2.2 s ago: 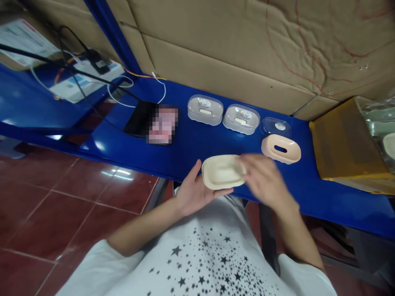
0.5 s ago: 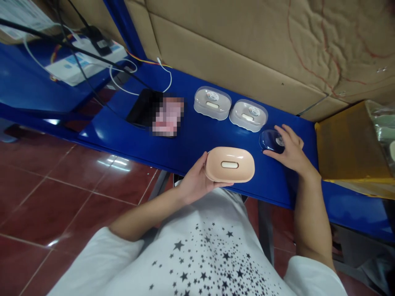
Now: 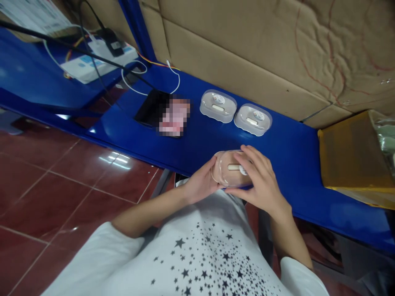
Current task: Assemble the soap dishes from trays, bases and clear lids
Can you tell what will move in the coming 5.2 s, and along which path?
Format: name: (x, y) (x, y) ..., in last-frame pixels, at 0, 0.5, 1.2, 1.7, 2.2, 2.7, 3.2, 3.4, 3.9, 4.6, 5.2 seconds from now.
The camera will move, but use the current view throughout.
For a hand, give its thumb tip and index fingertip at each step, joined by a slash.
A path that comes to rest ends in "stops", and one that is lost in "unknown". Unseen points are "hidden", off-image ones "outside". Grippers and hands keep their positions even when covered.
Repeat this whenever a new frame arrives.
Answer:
peach slotted soap tray: (233, 169) (233, 167) (231, 169) (234, 173) (233, 172) (233, 172) (276, 161) (288, 152) (292, 145) stops
clear lid with sticker: (235, 168) (235, 167) (234, 168) (238, 169) (237, 168) (237, 169) (279, 157) (290, 150) (293, 143) stops
cream soap dish base: (233, 169) (233, 168) (233, 170) (235, 175) (235, 176) (235, 174) (276, 162) (288, 153) (289, 147) stops
grey slotted soap tray: (218, 107) (218, 107) (218, 107) (218, 107) (218, 107) (218, 107) (218, 107) (218, 107) (218, 107) (213, 115) (205, 141)
clear lid with sticker: (218, 104) (218, 104) (218, 104) (218, 104) (218, 104) (218, 104) (218, 104) (218, 104) (218, 104) (214, 111) (205, 136)
cream soap dish base: (218, 109) (218, 109) (218, 109) (218, 109) (218, 109) (218, 109) (218, 109) (218, 109) (218, 109) (214, 117) (207, 145)
left hand: (217, 155)/(235, 156) (217, 155)/(235, 156) (217, 154)/(236, 157) (217, 153)/(237, 161) (215, 154)/(233, 161) (215, 153)/(235, 160) (219, 156)/(236, 162) (221, 159)/(236, 167) (219, 159)/(232, 167) (204, 147)/(219, 146) (182, 137)/(209, 137)
right hand: (226, 190)/(235, 154) (224, 187)/(234, 154) (226, 188)/(235, 155) (237, 198)/(237, 158) (245, 189)/(242, 162) (238, 196)/(240, 165) (274, 175)/(285, 154) (284, 165)/(295, 147) (226, 126)/(230, 93) (210, 122)/(213, 94) (209, 159)/(200, 120)

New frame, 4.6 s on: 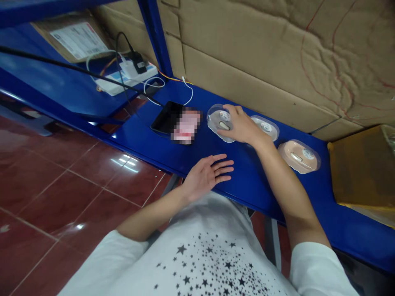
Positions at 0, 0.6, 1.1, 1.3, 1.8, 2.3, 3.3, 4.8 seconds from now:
grey slotted soap tray: (222, 125) (215, 149) (215, 157) (213, 156) (213, 156) (216, 135) stops
clear lid with sticker: (223, 121) (214, 145) (220, 118) (224, 118) stops
cream soap dish base: (223, 127) (216, 153) (215, 158) (214, 157) (210, 174) (204, 164) (212, 163) (212, 163)
light grey slotted soap tray: (265, 130) (265, 130) (265, 130) (265, 130) (265, 130) (265, 130) (258, 141) (248, 183)
clear lid with sticker: (265, 127) (265, 127) (265, 127) (265, 127) (265, 127) (265, 127) (259, 136) (261, 133)
cream soap dish base: (259, 133) (259, 133) (259, 133) (259, 133) (259, 133) (259, 133) (257, 146) (250, 192)
left hand: (213, 155)/(227, 155) (193, 144)/(218, 146) (195, 148)/(209, 147) (194, 147)/(209, 146) (196, 150)/(216, 153) (202, 171)/(190, 146) (241, 178)/(235, 138) (245, 198)/(237, 163)
right hand: (219, 131)/(223, 106) (217, 166)/(211, 130) (215, 135)/(221, 109) (219, 132)/(216, 122) (216, 171)/(210, 160) (214, 147)/(212, 140) (256, 158)/(255, 122) (261, 199)/(244, 195)

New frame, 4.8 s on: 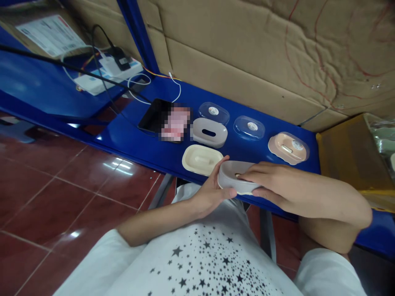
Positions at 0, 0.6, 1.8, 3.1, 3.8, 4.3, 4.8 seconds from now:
peach slotted soap tray: (288, 148) (288, 148) (288, 148) (247, 189) (244, 187) (238, 182) (283, 156)
clear lid with sticker: (290, 146) (290, 146) (290, 146) (247, 188) (280, 136) stops
cream soap dish base: (288, 149) (288, 149) (288, 149) (247, 191) (244, 189) (239, 196) (246, 198)
light grey slotted soap tray: (238, 177) (241, 173) (245, 144) stops
cream soap dish base: (241, 186) (245, 190) (242, 177) (243, 164) stops
left hand: (236, 192)/(228, 158) (236, 193)/(230, 157) (246, 195)/(243, 171) (246, 221)/(240, 165) (243, 212)/(239, 166) (240, 204)/(247, 167) (241, 217)/(243, 173)
right hand: (251, 192)/(235, 188) (251, 187)/(235, 178) (250, 196)/(241, 187) (253, 227)/(243, 170) (280, 155)/(271, 137) (252, 204)/(243, 190) (286, 166)/(283, 160)

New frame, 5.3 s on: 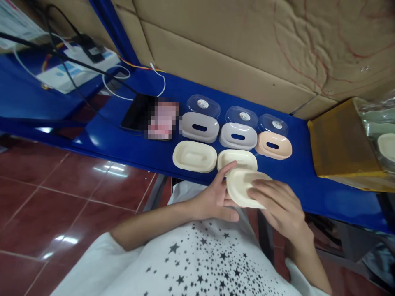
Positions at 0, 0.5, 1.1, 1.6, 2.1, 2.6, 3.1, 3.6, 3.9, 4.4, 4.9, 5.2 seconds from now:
cream soap dish base: (248, 188) (277, 171) stops
grey slotted soap tray: (199, 127) (199, 127) (199, 127) (196, 122) (182, 147) (180, 148) (177, 154) (181, 154) (189, 154) (190, 153) (183, 153) (182, 153)
clear lid with sticker: (204, 106) (204, 106) (204, 106) (204, 106) (204, 106) (204, 106) (204, 106) (204, 106) (204, 106) (205, 107) (183, 151) (182, 151)
cream soap dish base: (194, 156) (194, 156) (192, 155) (182, 160) (182, 150) (181, 151) (182, 155) (187, 155) (190, 155) (190, 154) (185, 154) (185, 154)
left hand: (239, 224)/(238, 162) (221, 191)/(227, 184) (190, 172)/(185, 152) (179, 175)/(169, 155) (171, 163)/(163, 143) (171, 157)/(175, 143) (175, 160)/(188, 146) (178, 158)/(190, 142) (174, 152)/(190, 146) (164, 143)/(189, 144) (161, 149)/(190, 141) (163, 150)/(192, 143)
right hand: (259, 201)/(248, 195) (271, 188)/(271, 178) (203, 172)/(196, 159) (199, 136)/(200, 134) (190, 166)/(187, 162) (194, 162)/(182, 159) (183, 175)/(166, 140) (186, 173)/(172, 133) (192, 136)/(185, 111) (199, 120)/(200, 96) (183, 169)/(179, 134) (188, 171)/(178, 133)

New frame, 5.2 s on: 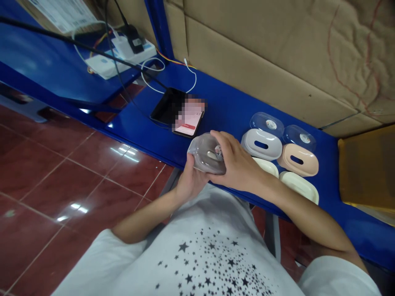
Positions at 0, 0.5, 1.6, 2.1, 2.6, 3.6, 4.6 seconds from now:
grey slotted soap tray: (207, 155) (231, 105) stops
clear lid with sticker: (208, 152) (232, 101) stops
cream soap dish base: (210, 156) (232, 107) stops
light grey slotted soap tray: (262, 145) (262, 145) (261, 143) (235, 166) stops
clear lid with sticker: (267, 125) (267, 125) (267, 125) (267, 125) (267, 122) (236, 165) (234, 165)
cream soap dish base: (267, 168) (267, 168) (233, 167) stops
left hand: (191, 148)/(216, 145) (212, 158)/(219, 151) (216, 152)/(233, 154) (212, 150)/(235, 158) (218, 156)/(231, 155) (214, 151)/(235, 155) (215, 153)/(232, 154)
right hand: (208, 172)/(207, 134) (226, 118)/(229, 84) (261, 156)/(255, 144) (238, 186)/(226, 176) (260, 137)/(258, 121) (229, 185)/(230, 150) (228, 185)/(233, 149)

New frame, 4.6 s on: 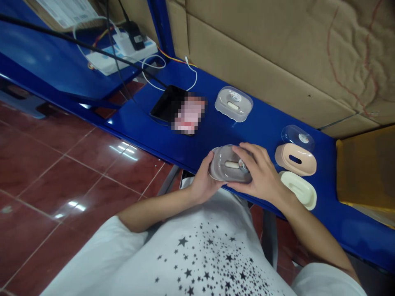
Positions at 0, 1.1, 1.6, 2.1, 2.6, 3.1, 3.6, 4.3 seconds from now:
peach slotted soap tray: (296, 160) (296, 160) (296, 160) (296, 160) (293, 153) (256, 166) stops
clear lid with sticker: (298, 138) (298, 138) (298, 138) (298, 138) (298, 138) (298, 138) (297, 138) (281, 151)
cream soap dish base: (299, 190) (299, 190) (298, 189) (261, 182) (256, 171) (254, 169) (256, 169) (257, 170)
light grey slotted soap tray: (231, 165) (262, 124) (265, 124) stops
clear lid with sticker: (233, 163) (263, 121) (267, 121) stops
cream soap dish base: (232, 166) (262, 127) stops
left hand: (214, 151)/(231, 152) (222, 157)/(238, 154) (231, 163)/(245, 162) (247, 165)/(264, 174) (238, 154)/(255, 156) (237, 151)/(257, 158) (235, 152)/(246, 155) (237, 151)/(255, 158)
right hand: (227, 183)/(232, 147) (254, 135)/(263, 109) (289, 191)/(290, 182) (252, 199)/(246, 191) (281, 170)/(280, 153) (248, 186)/(237, 170) (290, 149)/(303, 131) (287, 164)/(281, 145)

